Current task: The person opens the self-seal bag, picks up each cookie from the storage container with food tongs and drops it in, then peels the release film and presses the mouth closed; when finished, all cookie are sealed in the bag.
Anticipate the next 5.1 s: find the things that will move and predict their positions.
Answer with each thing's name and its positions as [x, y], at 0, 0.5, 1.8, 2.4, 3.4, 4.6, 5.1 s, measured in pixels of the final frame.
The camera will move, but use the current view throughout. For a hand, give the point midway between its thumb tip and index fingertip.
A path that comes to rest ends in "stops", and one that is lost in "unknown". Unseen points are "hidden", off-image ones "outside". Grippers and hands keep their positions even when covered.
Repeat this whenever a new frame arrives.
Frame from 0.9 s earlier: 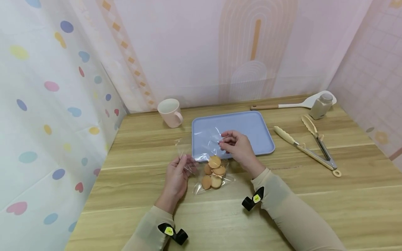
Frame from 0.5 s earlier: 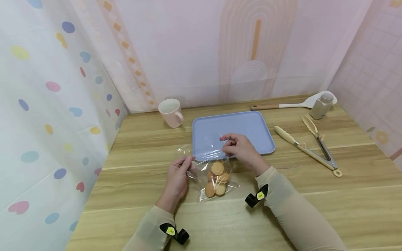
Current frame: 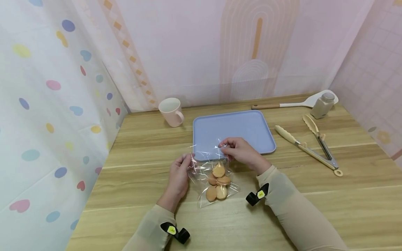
right hand: [210, 149] [212, 149] [214, 144] stops

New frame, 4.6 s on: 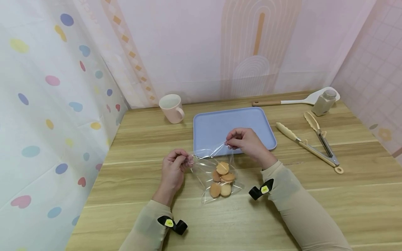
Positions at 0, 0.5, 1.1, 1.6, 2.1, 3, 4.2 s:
left hand: [178, 155] [178, 155] [182, 154] [182, 153] [184, 151] [191, 157] [185, 153]
right hand: [217, 140] [217, 140] [217, 138] [218, 138] [214, 140] [197, 154] [212, 151]

